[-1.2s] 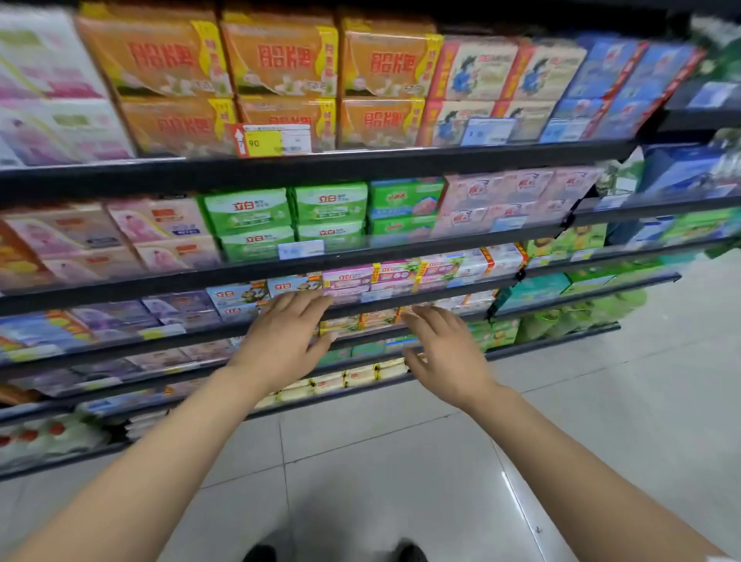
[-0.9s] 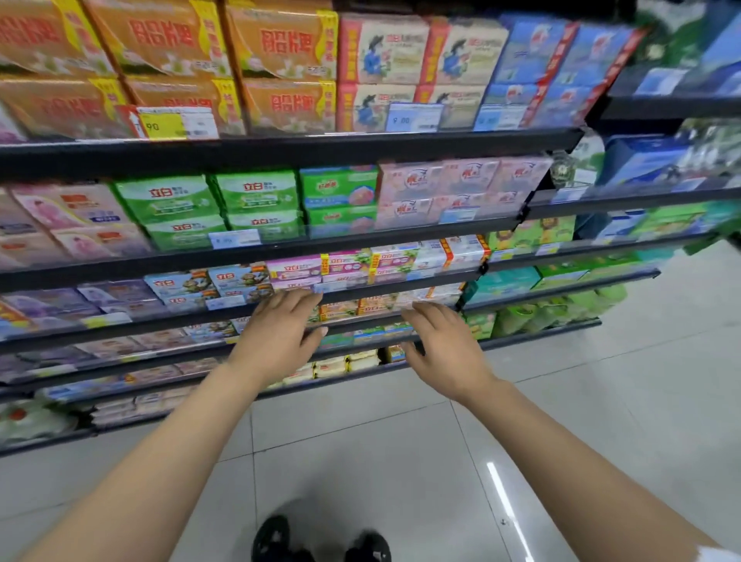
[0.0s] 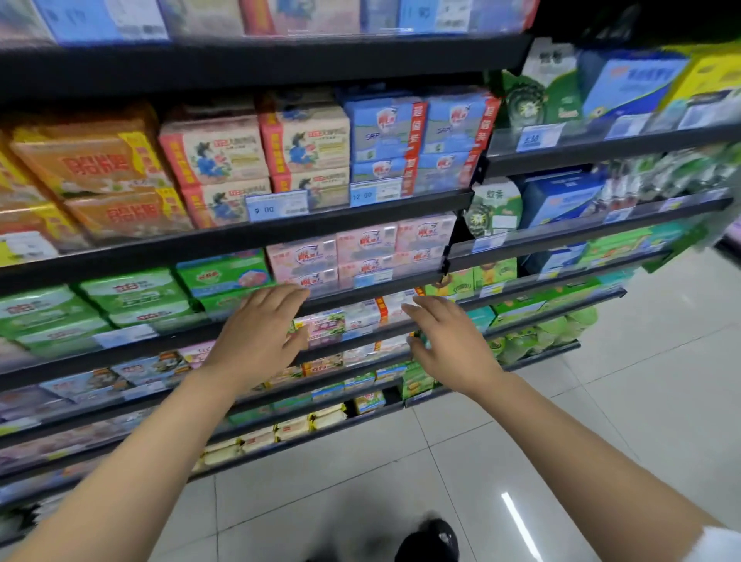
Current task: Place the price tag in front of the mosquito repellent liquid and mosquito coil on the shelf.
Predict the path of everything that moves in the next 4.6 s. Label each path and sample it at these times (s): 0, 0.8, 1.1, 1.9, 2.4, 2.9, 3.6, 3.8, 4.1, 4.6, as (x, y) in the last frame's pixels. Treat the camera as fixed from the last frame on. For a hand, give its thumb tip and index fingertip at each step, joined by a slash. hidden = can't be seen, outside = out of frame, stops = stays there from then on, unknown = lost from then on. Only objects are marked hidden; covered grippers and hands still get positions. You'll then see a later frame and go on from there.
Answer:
left hand: (307, 327)/(305, 291) (457, 293)/(446, 270) (482, 272)/(473, 241) (489, 271)/(477, 242) (546, 289)/(521, 268) (655, 301)/(625, 281) (644, 291)/(624, 268) (610, 286)/(591, 265) (577, 284)/(562, 263) (550, 290)/(540, 268)
right hand: (412, 338)/(408, 309) (530, 305)/(522, 283) (535, 279)/(527, 254) (524, 262)/(508, 233) (599, 293)/(585, 266) (713, 313)/(698, 285) (712, 299)/(697, 276) (675, 296)/(660, 275) (607, 287)/(594, 270) (570, 285)/(559, 267)

